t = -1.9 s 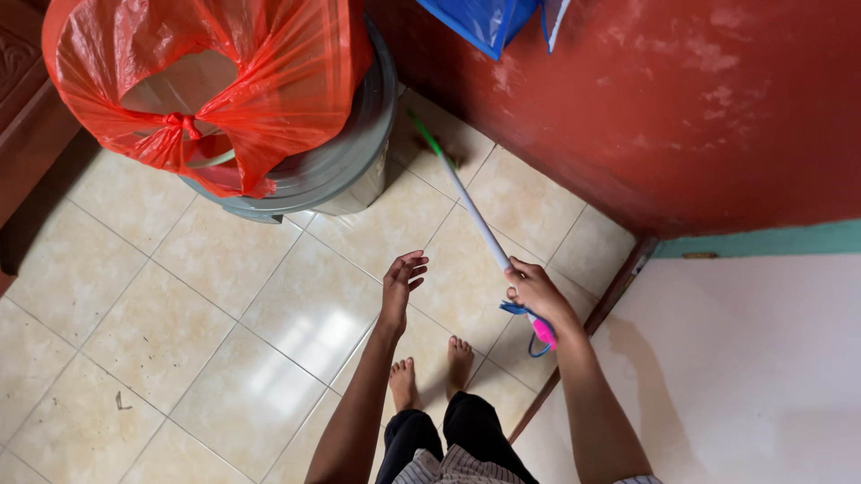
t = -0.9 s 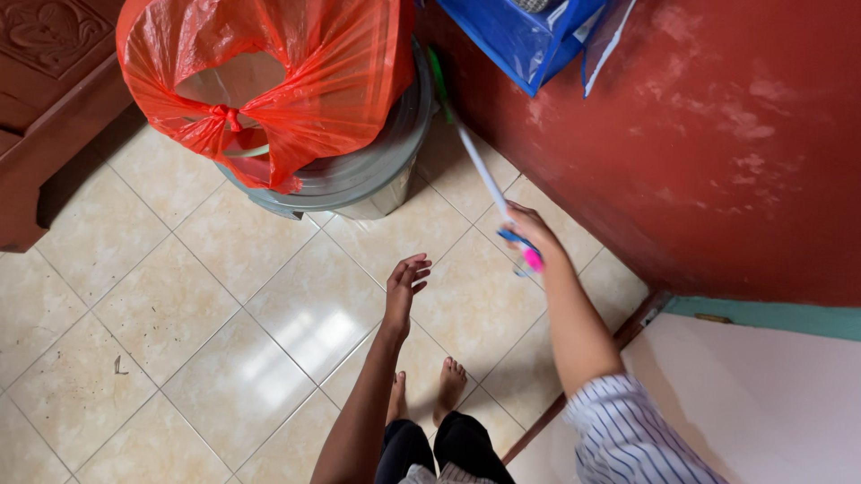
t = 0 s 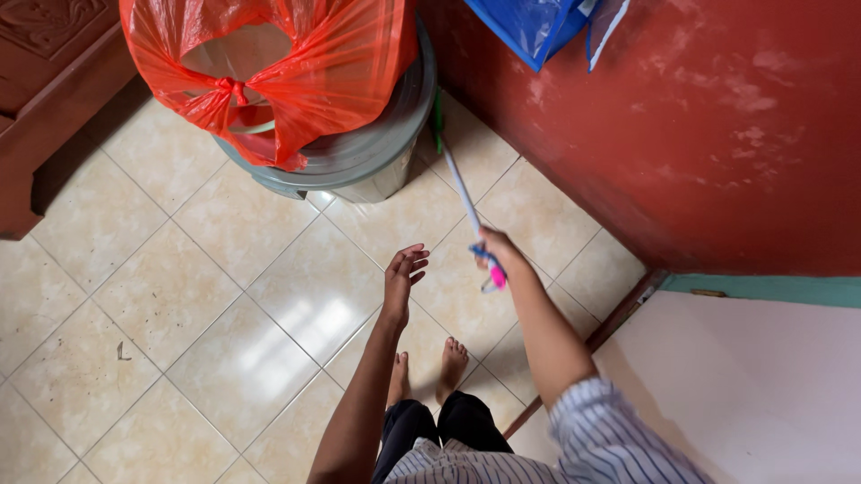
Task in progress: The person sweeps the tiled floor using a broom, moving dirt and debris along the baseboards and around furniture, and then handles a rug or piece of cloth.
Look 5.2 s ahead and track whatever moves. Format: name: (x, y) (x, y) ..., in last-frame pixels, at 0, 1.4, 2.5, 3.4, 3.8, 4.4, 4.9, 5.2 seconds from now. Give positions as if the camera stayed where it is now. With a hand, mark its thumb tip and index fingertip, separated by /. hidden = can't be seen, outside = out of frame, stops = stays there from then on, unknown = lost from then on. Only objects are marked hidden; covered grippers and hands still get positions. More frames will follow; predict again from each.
broom with green head and pink-tipped handle: (461, 188) (393, 334) (378, 401) (223, 376) (158, 367) (118, 331) (166, 246) (110, 238)
left hand: (410, 254)/(422, 248) (356, 362)/(372, 356) (268, 441)/(288, 433) (102, 477)/(124, 460) (63, 466)/(84, 450) (36, 407)/(56, 391) (30, 337)/(53, 324) (15, 294)/(39, 281)
right hand: (480, 225)/(480, 239) (408, 405)/(416, 386) (353, 475)/(370, 453) (235, 456)/(249, 429) (195, 418)/(204, 401) (144, 372)/(146, 372) (177, 295)/(175, 295) (152, 286)/(162, 273)

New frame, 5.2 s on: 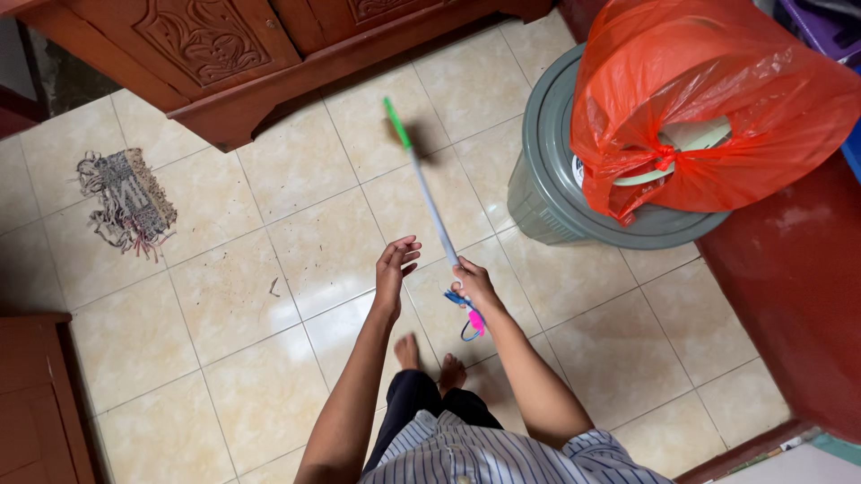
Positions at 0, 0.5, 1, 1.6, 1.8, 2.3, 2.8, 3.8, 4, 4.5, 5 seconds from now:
broom with green head and pink-tipped handle: (433, 211) (442, 153) (498, 77) (550, 64) (531, 63) (569, 34) outside outside outside (521, 29) (485, 51)
left hand: (402, 245)/(413, 239) (394, 160)/(406, 159) (410, 78)/(424, 79) (451, 16)/(462, 22) (461, 14)/(472, 19) (474, 5)/(485, 11) outside outside outside outside (459, 5)/(471, 7)
right hand: (454, 268)/(456, 257) (441, 196)/(443, 198) (456, 122)/(463, 117) (518, 78)/(524, 77) (498, 96)/(501, 93) (533, 62)/(535, 61) (541, 26)/(538, 28) (543, 14)/(544, 24) (548, 12)/(543, 13) (524, 79)/(523, 75) (487, 86)/(483, 92)

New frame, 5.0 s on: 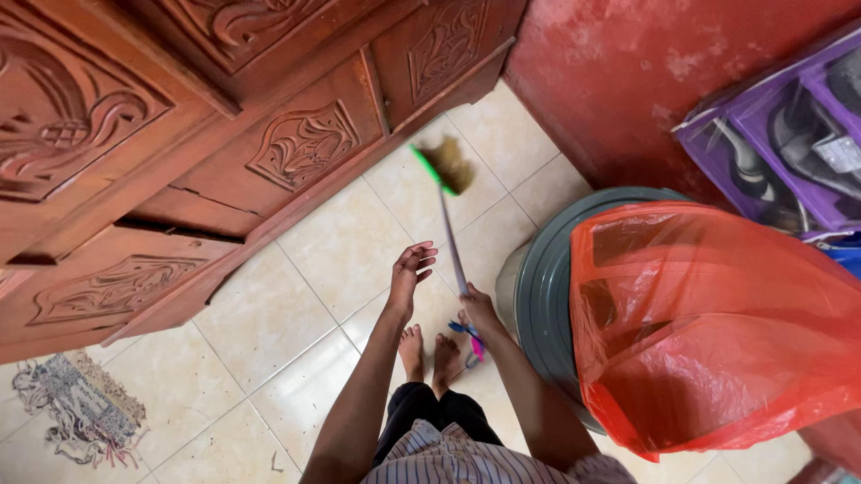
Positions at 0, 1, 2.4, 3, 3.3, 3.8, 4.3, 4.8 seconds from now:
broom with green head and pink-tipped handle: (452, 245) (464, 293) (334, 328) (447, 318) (393, 350) (443, 328) (364, 346) (301, 376)
left hand: (417, 250)/(431, 245) (370, 329)/(384, 320) (319, 384)/(332, 371) (352, 384)/(366, 374) (369, 377)/(384, 368) (351, 393)/(367, 383) (286, 411)/(301, 396) (258, 476)/(271, 455)
right hand: (463, 287)/(460, 291) (461, 356)/(476, 334) (367, 374)/(367, 355) (430, 355)/(435, 356) (432, 415)/(434, 403) (425, 364)/(424, 367) (404, 416)/(404, 397) (333, 411)/(334, 386)

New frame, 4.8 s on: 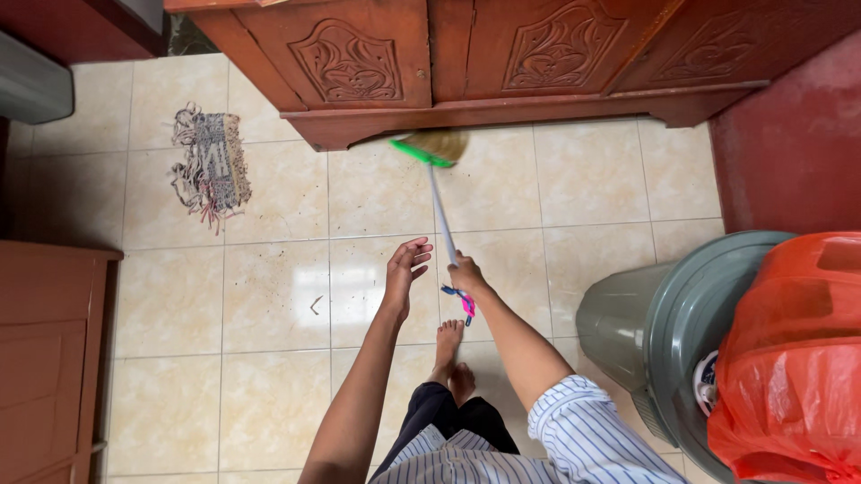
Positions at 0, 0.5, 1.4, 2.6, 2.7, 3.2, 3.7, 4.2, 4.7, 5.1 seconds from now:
broom with green head and pink-tipped handle: (443, 219) (458, 250) (452, 269) (366, 303) (368, 302) (334, 317) (412, 385) (270, 356) (297, 409) (221, 400)
left hand: (413, 247)/(426, 241) (384, 280)/(398, 272) (329, 303)/(346, 298) (336, 347)/(353, 342) (323, 350)/(341, 344) (264, 394)/(285, 384) (267, 406)/(287, 401) (165, 411)/(188, 406) (162, 424)/(185, 420) (151, 451)/(174, 448)
right hand: (451, 263)/(458, 247) (451, 300)/(460, 287) (430, 307)/(435, 304) (366, 362)/(365, 354) (378, 372)/(378, 356) (328, 361)/(333, 352) (371, 423)/(382, 414) (246, 400)/(247, 394) (249, 456)/(273, 442) (212, 460)/(218, 446)

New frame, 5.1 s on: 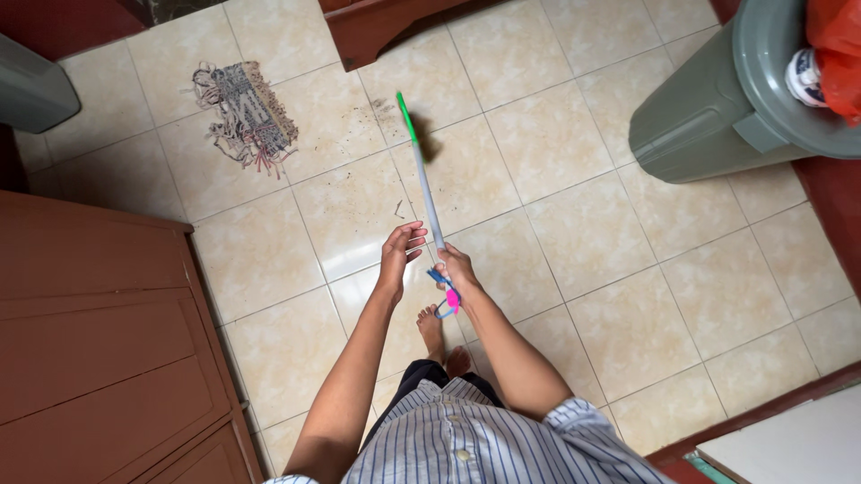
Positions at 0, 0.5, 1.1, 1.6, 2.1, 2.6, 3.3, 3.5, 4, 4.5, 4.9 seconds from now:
broom with green head and pink-tipped handle: (428, 199) (465, 273) (337, 232) (251, 166) (269, 145) (290, 149) (221, 96) (202, 86) (183, 92) (288, 224) (444, 349)
small frayed woven rug: (248, 116) (248, 116) (248, 116) (248, 116) (248, 116) (260, 114) (230, 78) (247, 83) (281, 70) (435, 213) (518, 325)
left hand: (406, 229)/(421, 226) (396, 295)/(410, 286) (276, 293)/(263, 252) (145, 178)/(158, 171) (181, 146)/(172, 143) (203, 141)/(200, 141) (152, 75)/(161, 79) (131, 60)/(141, 64) (112, 61)/(124, 61) (303, 205)/(309, 197) (467, 353)/(472, 340)
right hand: (439, 251)/(435, 245) (453, 302)/(456, 307) (321, 230)/(313, 238) (223, 173)/(223, 188) (260, 126)/(259, 123) (268, 130)/(279, 134) (188, 21)/(193, 16) (182, 13)/(185, 3) (223, 20)/(237, 7) (397, 210)/(410, 211) (556, 391)/(570, 397)

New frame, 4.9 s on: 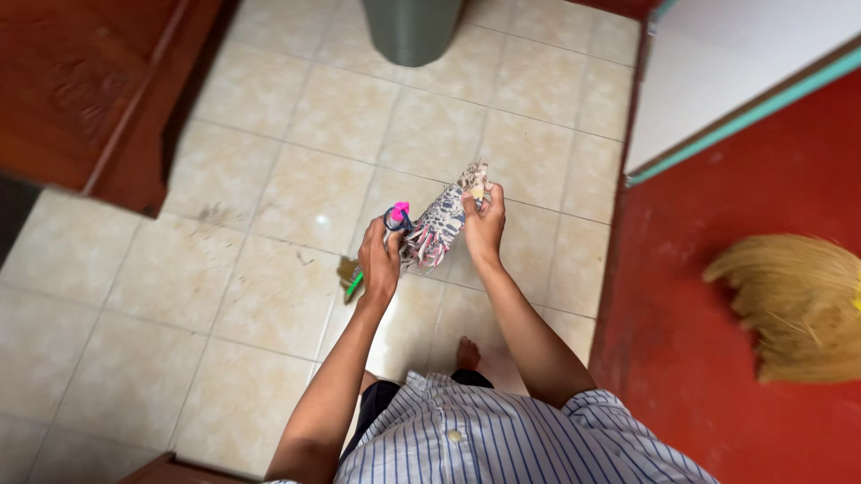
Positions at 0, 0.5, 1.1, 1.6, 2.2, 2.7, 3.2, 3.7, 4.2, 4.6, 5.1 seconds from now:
broom with green head and pink-tipped handle: (381, 245) (475, 225) (517, 163) (538, 160) (501, 190) (420, 251) (387, 267) (309, 290) (282, 333) (318, 367) (256, 311)
small frayed woven rug: (445, 218) (539, 229) (585, 174) (568, 186) stops
left hand: (395, 230)/(388, 220) (524, 210)/(522, 198) (572, 143)/(565, 139) (588, 143)/(580, 140) (539, 178)/(556, 144) (414, 256)/(389, 233) (329, 342)/(321, 329) (296, 374)/(290, 360) (267, 400)/(261, 386) (261, 405)/(255, 391) (254, 373)/(250, 358)
right hand: (466, 190)/(478, 184) (598, 203)/(610, 197) (655, 138)/(668, 135) (617, 171)/(630, 169) (541, 151)/(531, 177) (435, 261)/(442, 257) (401, 313)/(403, 314) (347, 329)/(344, 326) (315, 347)/(312, 347) (321, 396)/(324, 399) (300, 353)/(294, 343)

